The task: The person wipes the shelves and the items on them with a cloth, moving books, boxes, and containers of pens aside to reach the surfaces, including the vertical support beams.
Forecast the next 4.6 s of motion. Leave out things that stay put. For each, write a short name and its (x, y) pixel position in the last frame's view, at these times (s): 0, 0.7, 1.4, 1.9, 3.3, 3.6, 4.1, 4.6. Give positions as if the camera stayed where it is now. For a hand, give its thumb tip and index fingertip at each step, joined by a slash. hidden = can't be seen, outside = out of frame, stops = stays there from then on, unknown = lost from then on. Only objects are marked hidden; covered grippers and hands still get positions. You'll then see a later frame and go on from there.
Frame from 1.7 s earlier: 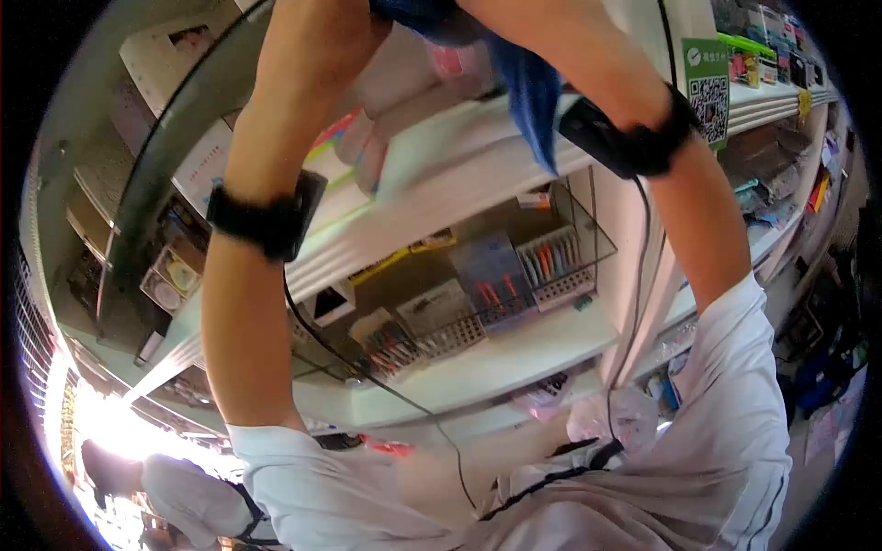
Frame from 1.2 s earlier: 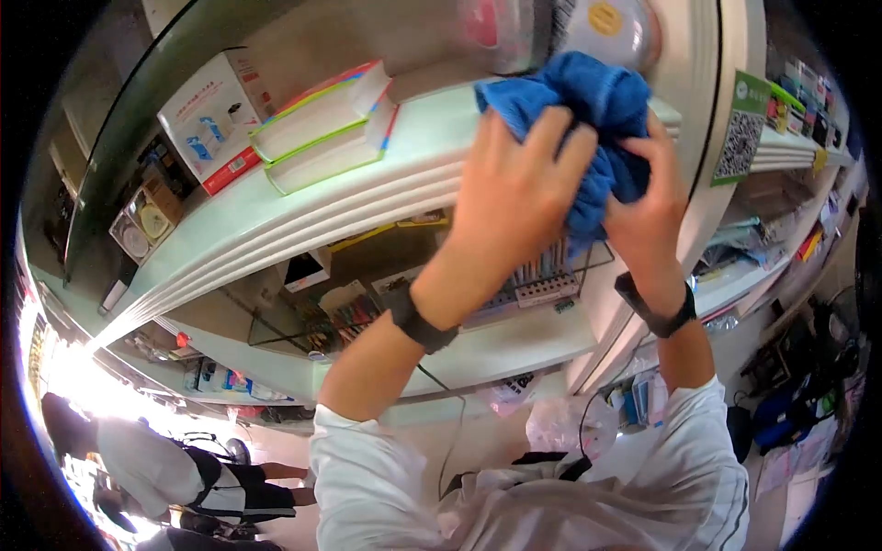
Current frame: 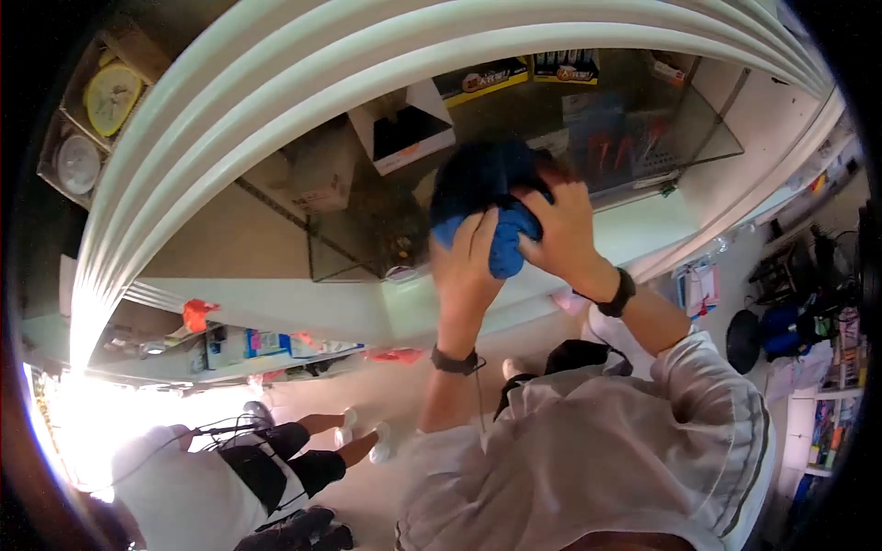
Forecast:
blue cleaning cloth: (493, 204) (595, 181) (593, 187) (684, 217) (786, 195) (761, 214) (772, 200) (782, 195)
left hand: (501, 241)/(495, 211) (592, 229)/(602, 183) (589, 188)/(563, 163) (678, 247)/(686, 224) (782, 217)/(780, 190) (758, 231)/(758, 210) (779, 216)/(786, 208) (783, 216)/(791, 201)
right hand: (518, 231)/(515, 188) (617, 217)/(619, 178) (618, 192)/(612, 173) (689, 242)/(693, 222) (784, 215)/(795, 202) (760, 232)/(767, 225) (767, 214)/(766, 199) (780, 209)/(779, 198)

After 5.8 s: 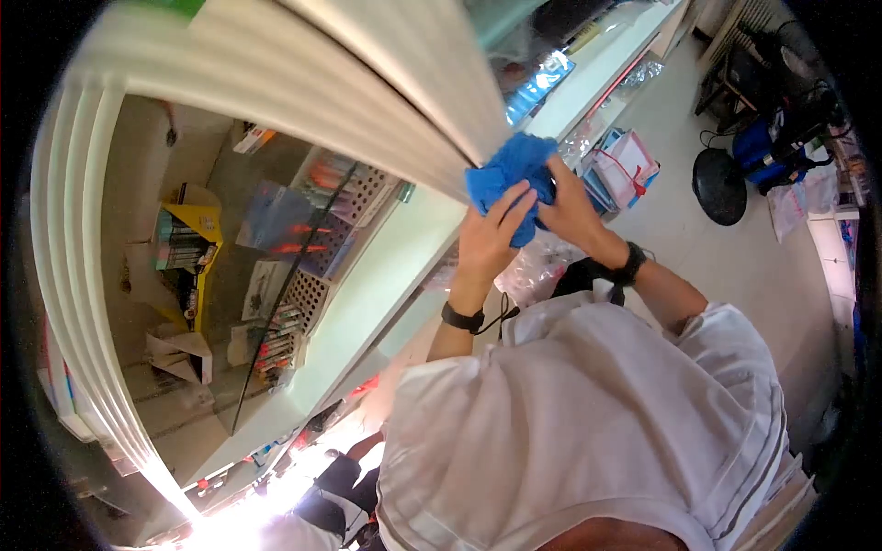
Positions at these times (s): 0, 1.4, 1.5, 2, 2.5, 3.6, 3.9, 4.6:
blue cleaning cloth: (513, 179) (372, 294) (363, 305) (378, 279) (394, 246) (492, 185) (552, 155) (591, 98)
left hand: (519, 223)/(534, 192) (390, 321)/(371, 304) (381, 329)/(361, 316) (393, 300)/(375, 285) (412, 266)/(378, 235) (517, 197)/(489, 187) (564, 177)/(553, 153) (606, 124)/(595, 96)
right hand: (534, 195)/(530, 160) (396, 314)/(378, 302) (384, 324)/(363, 312) (402, 297)/(378, 285) (424, 266)/(393, 248) (521, 196)/(520, 183) (577, 153)/(568, 140) (607, 103)/(600, 95)

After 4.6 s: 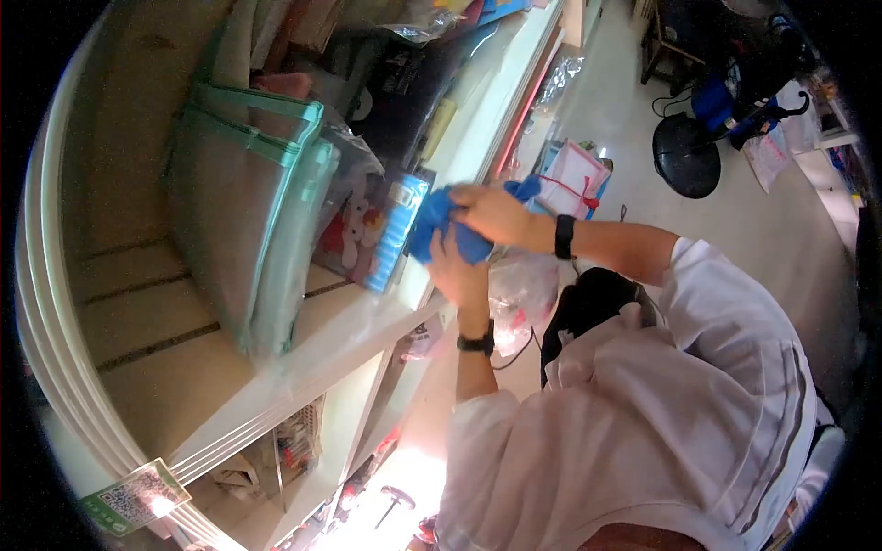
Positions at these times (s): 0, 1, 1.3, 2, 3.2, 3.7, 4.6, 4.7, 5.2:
blue cleaning cloth: (448, 227) (470, 174) (510, 96) (612, 41) hidden hidden hidden hidden hidden
left hand: (473, 247)/(451, 224) (488, 201)/(475, 178) (532, 124)/(515, 102) (596, 53)/(599, 54) unknown
right hand: (468, 225)/(459, 217) (497, 180)/(482, 171) (536, 98)/(525, 91) (627, 32)/(615, 20) unknown

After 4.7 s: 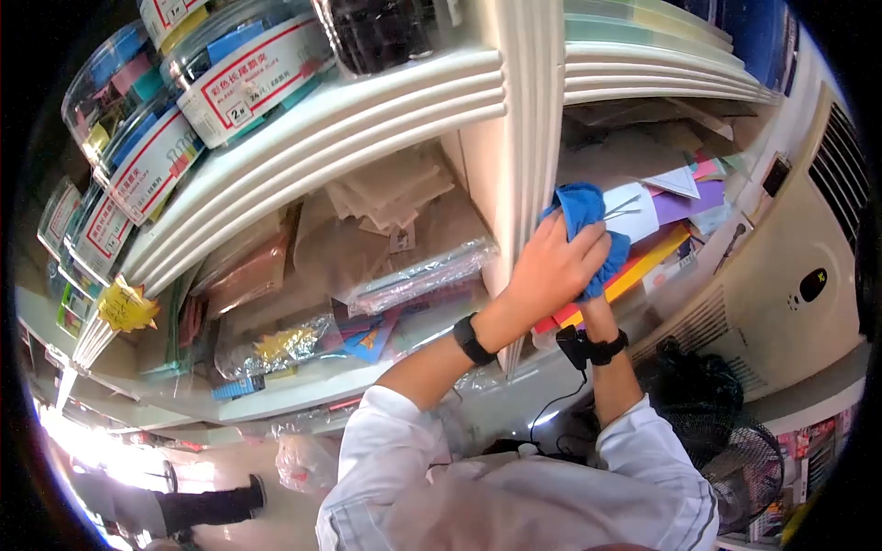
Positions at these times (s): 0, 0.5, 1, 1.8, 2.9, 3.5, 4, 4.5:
blue cleaning cloth: (587, 231) (568, 248) (519, 344) (294, 409) (320, 394) (311, 400) (315, 396) (296, 402)
left hand: (593, 259)/(605, 238) (550, 281)/(561, 260) (503, 365)/(516, 342) (289, 424)/(283, 410) (310, 404)/(308, 396) (307, 408)/(305, 403) (310, 405)/(310, 403) (293, 412)/(293, 405)
right hand: (593, 232)/(590, 205) (571, 270)/(579, 248) (509, 350)/(518, 327) (310, 416)/(302, 393) (329, 399)/(330, 390) (309, 399)/(313, 395) (315, 400)/(316, 388) (296, 407)/(298, 392)

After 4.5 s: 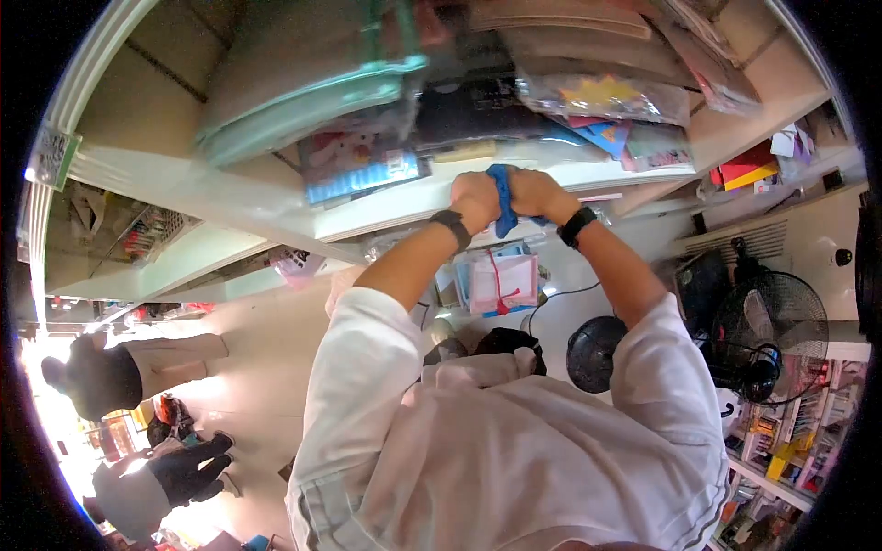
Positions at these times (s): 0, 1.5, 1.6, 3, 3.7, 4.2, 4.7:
blue cleaning cloth: (503, 193) (385, 317) (340, 309) (235, 244) (235, 243) (193, 232) (192, 231)
left hand: (490, 209)/(485, 201) (384, 335)/(362, 312) (344, 332)/(313, 309) (242, 263)/(218, 238) (240, 258)/(212, 231) (202, 241)/(167, 220) (203, 245)/(166, 219)
right hand: (510, 198)/(511, 179) (402, 342)/(401, 308) (371, 339)/(364, 297) (245, 262)/(238, 233) (253, 264)/(243, 232) (211, 253)/(196, 217) (210, 255)/(194, 217)

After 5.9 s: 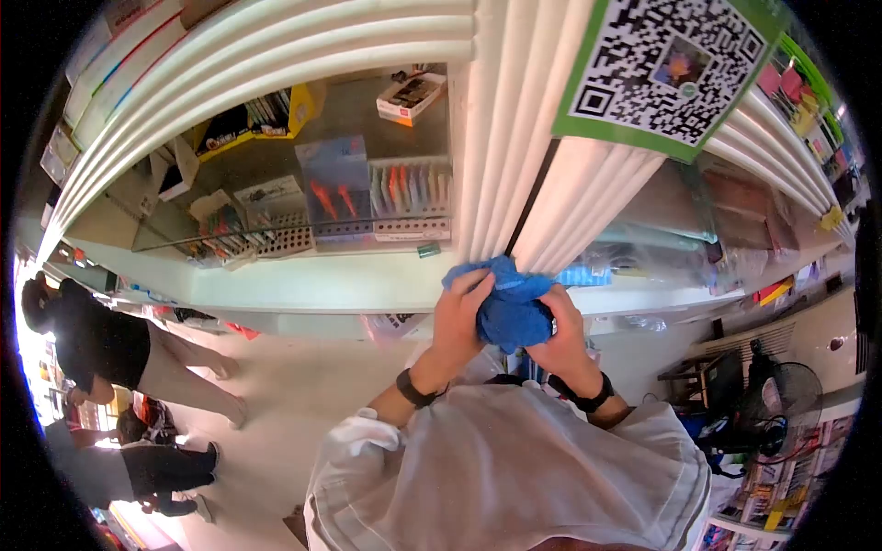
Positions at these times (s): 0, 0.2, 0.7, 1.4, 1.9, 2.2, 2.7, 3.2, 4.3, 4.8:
blue cleaning cloth: (509, 303) (528, 278) (510, 298) (462, 334) (350, 287) (288, 290) (382, 298) (296, 293) (367, 287) (278, 303)
left hand: (497, 313)/(494, 274) (516, 284)/(512, 240) (501, 300)/(503, 264) (452, 344)/(446, 308) (334, 300)/(341, 279) (282, 306)/(280, 283) (363, 301)/(369, 278) (286, 304)/(286, 285) (350, 283)/(358, 258) (269, 316)/(270, 293)
right hand: (519, 326)/(529, 291) (548, 311)/(561, 268) (515, 322)/(536, 287) (473, 352)/(474, 321) (356, 314)/(361, 287) (295, 308)/(297, 285) (381, 312)/(398, 288) (301, 311)/(308, 287) (365, 297)/(382, 283) (284, 322)/(293, 300)

